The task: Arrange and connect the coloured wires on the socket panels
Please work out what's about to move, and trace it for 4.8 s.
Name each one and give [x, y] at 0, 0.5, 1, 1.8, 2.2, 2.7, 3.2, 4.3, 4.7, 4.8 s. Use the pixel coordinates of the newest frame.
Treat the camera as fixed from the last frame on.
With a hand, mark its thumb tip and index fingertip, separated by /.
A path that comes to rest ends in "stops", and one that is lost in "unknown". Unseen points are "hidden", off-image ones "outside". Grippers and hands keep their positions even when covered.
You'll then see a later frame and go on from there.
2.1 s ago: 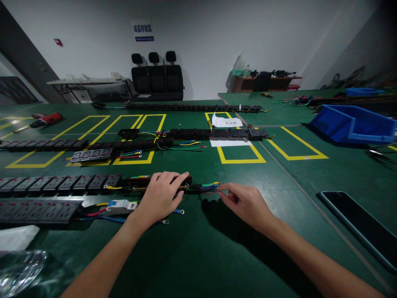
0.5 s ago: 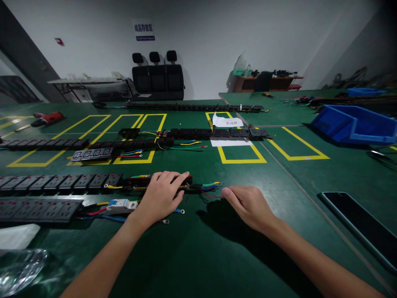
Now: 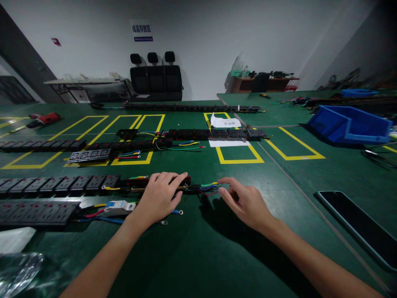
right hand: [221, 190]/[217, 185] [220, 196]/[219, 199] [218, 201]/[222, 206] [216, 198]/[222, 207] [216, 199]/[222, 207] [215, 201]/[224, 210] [216, 200]/[222, 209] [218, 197]/[215, 198] [217, 200]/[221, 210] [217, 200]/[223, 212]

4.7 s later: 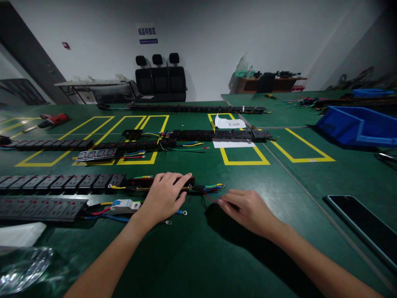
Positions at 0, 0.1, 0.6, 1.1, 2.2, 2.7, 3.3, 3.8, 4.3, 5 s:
right hand: [221, 201]/[226, 212] [221, 201]/[228, 213] [227, 198]/[233, 211] [233, 202]/[236, 213] [224, 202]/[218, 200] [221, 209]/[214, 207] [224, 202]/[216, 195] [225, 202]/[215, 192] [226, 200]/[217, 187] [228, 196]/[221, 190]

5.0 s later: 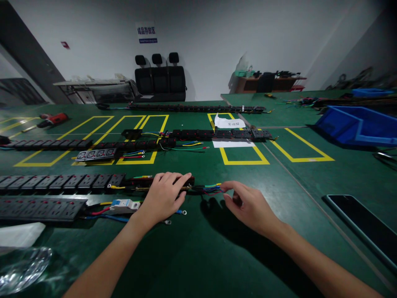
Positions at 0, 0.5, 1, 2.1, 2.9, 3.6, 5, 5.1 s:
right hand: [228, 196]/[221, 190] [226, 203]/[221, 202] [225, 205]/[217, 197] [220, 206]/[215, 209] [221, 204]/[219, 210] stops

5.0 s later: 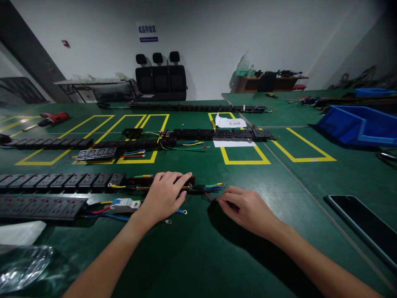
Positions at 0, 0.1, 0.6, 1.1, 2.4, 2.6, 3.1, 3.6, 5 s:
right hand: [223, 201]/[219, 207] [223, 202]/[219, 207] [223, 202]/[219, 207] [222, 201]/[213, 188] [220, 198]/[224, 200] [220, 203]/[224, 201] [223, 203]/[214, 194] stops

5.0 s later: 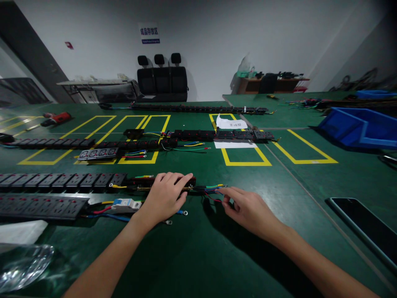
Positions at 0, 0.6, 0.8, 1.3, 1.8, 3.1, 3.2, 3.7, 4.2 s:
right hand: [227, 202]/[216, 194] [227, 204]/[216, 197] [227, 204]/[216, 198] [225, 204]/[215, 199] [227, 203]/[214, 193] [221, 209]/[214, 198] [221, 209]/[214, 198] [226, 201]/[215, 194] [222, 203]/[221, 202]

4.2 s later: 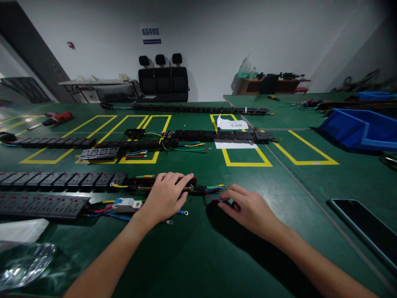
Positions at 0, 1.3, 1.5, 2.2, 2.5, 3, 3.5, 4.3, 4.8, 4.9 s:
right hand: [222, 203]/[222, 203] [224, 203]/[221, 206] [224, 201]/[221, 204] [225, 200]/[230, 212] [226, 201]/[229, 212] [225, 200]/[220, 204] [224, 199]/[222, 201] [230, 202]/[229, 211] stops

